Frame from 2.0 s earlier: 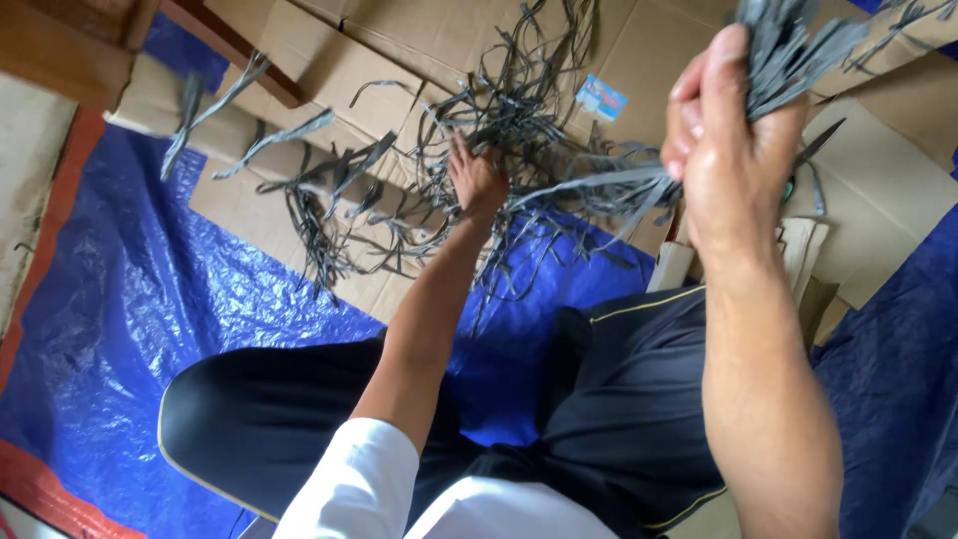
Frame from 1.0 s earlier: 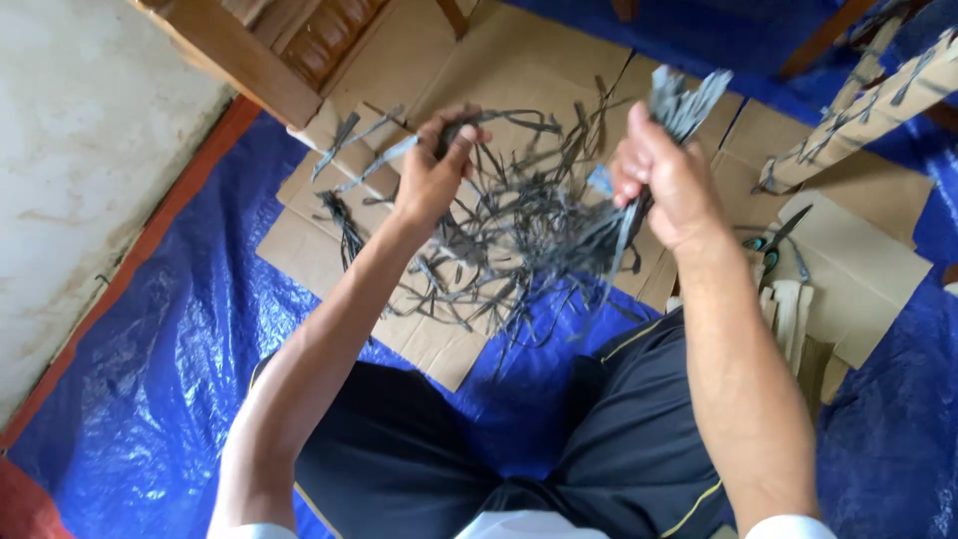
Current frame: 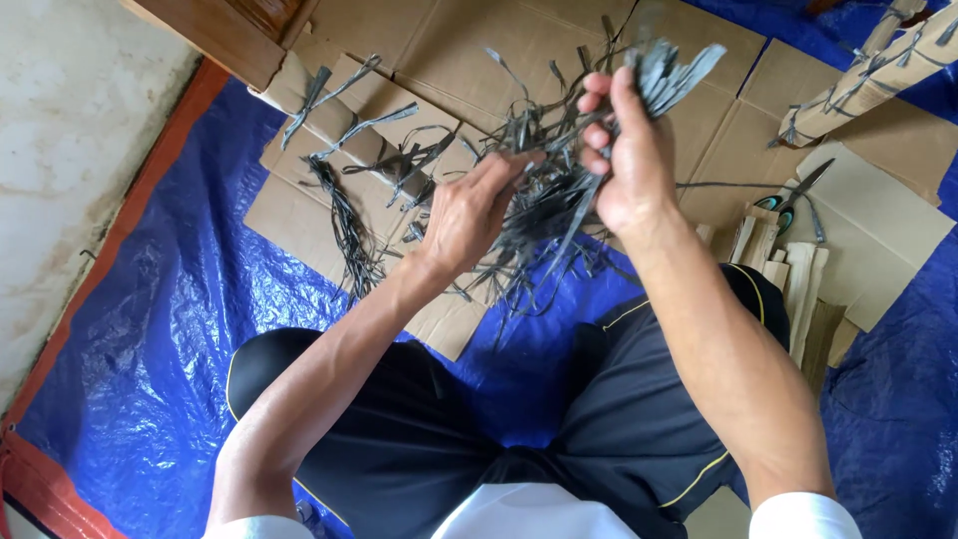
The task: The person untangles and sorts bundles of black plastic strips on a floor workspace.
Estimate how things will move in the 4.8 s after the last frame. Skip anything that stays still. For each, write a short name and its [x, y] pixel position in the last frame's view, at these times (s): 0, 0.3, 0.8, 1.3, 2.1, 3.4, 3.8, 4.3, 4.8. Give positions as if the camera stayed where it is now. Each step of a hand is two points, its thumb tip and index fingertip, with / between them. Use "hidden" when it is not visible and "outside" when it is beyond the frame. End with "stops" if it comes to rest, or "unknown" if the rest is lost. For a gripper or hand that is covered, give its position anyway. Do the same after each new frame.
bundle of black plastic strips: [606, 147] [631, 129] [621, 129] [607, 135] [595, 150] [579, 150] [571, 151] [554, 167] [579, 156]
single black plastic strip: [546, 150] [566, 149] [537, 156] [485, 72] hidden hidden hidden hidden hidden
left hand: [519, 177]/[537, 151] [504, 194]/[539, 163] [505, 159]/[518, 131] [461, 117]/[466, 81] [522, 196]/[543, 173] [541, 142]/[530, 127] [523, 128]/[523, 135] [473, 86]/[486, 90] [527, 141]/[520, 146]
right hand: [622, 73]/[592, 88] [643, 62]/[607, 80] [622, 65]/[591, 81] [596, 84]/[574, 126] [601, 98]/[577, 109] [568, 110]/[554, 149] [553, 118]/[535, 143] [538, 151]/[532, 153] [569, 107]/[545, 135]

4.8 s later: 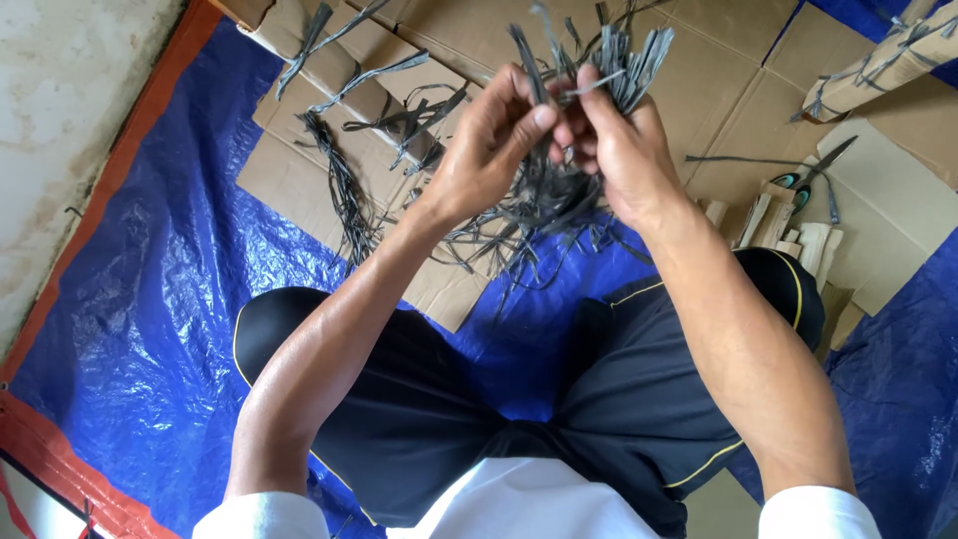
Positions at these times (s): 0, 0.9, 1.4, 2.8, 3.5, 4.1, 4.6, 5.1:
bundle of black plastic strips: [596, 127] [592, 116] [610, 107] [742, 145] [668, 151] [602, 118] [623, 108] [588, 113]
left hand: [543, 108]/[535, 114] [552, 134]/[549, 138] [549, 120]/[558, 115] [493, 235]/[497, 229] [527, 180]/[530, 176] [510, 97]/[522, 98] [558, 146]/[549, 147] [618, 159]/[596, 127]
right hand: [590, 73]/[560, 103] [579, 74]/[561, 83] [599, 61]/[579, 96] [783, 78]/[778, 111] [698, 41]/[702, 89] [611, 38]/[572, 65] [661, 5]/[635, 43] outside/[610, 40]

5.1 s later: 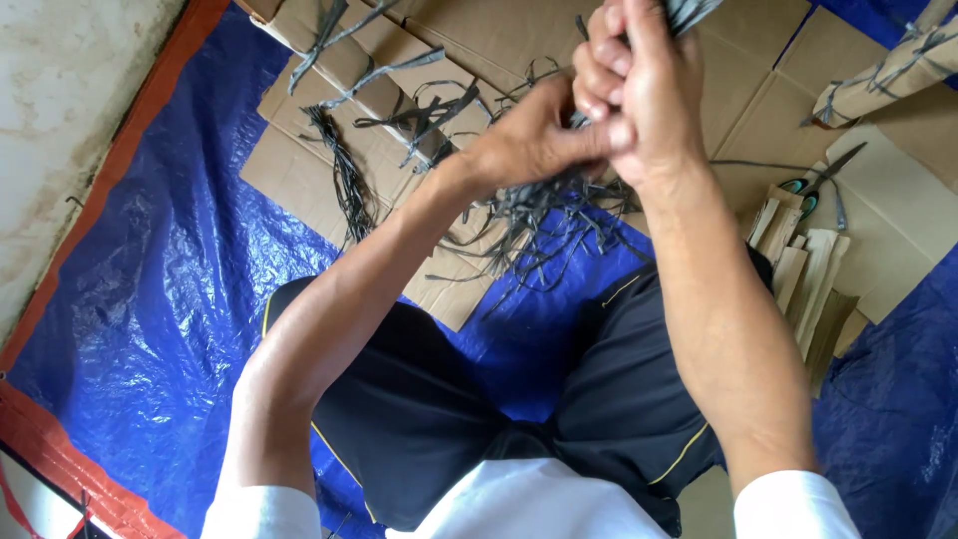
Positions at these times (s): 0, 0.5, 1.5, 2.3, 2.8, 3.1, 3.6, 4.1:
bundle of black plastic strips: [599, 102] [573, 83] [506, 65] [506, 55] [510, 62] [524, 66] [536, 82] [531, 82]
single black plastic strip: hidden hidden outside [541, 79] hidden hidden hidden hidden
left hand: [627, 145]/[605, 117] [581, 98]/[551, 140] [539, 54]/[551, 86] [521, 65]/[515, 41] [509, 91]/[497, 41] [520, 106]/outside [522, 98]/outside [529, 116]/outside
right hand: outside/[621, 32] outside [565, 18]/[560, 30] [552, 94]/[543, 93] [529, 92]/[508, 95] [511, 82]/[511, 99] [528, 77]/[526, 99] [522, 64]/[507, 77]

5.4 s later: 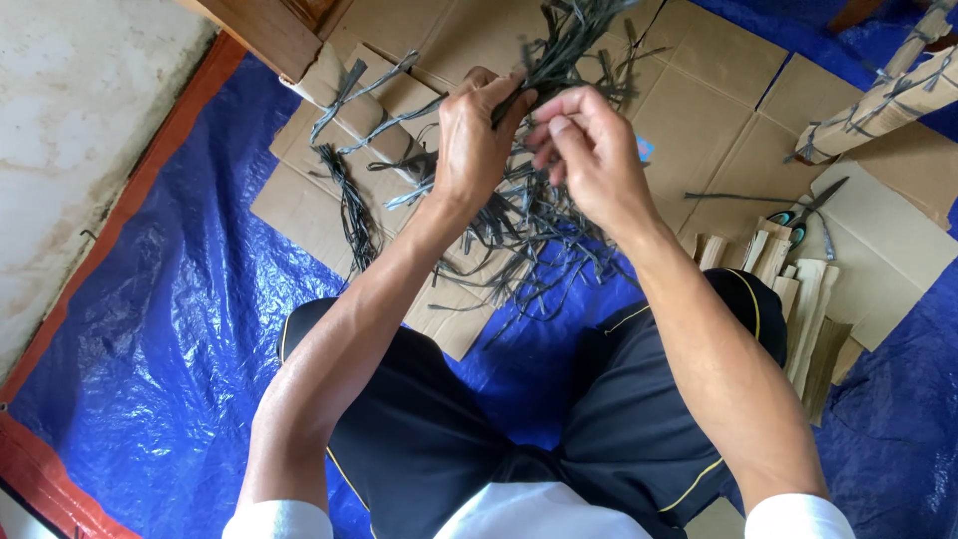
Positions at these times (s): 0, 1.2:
right hand: [555, 121]/[549, 115] [553, 106]/[565, 93]

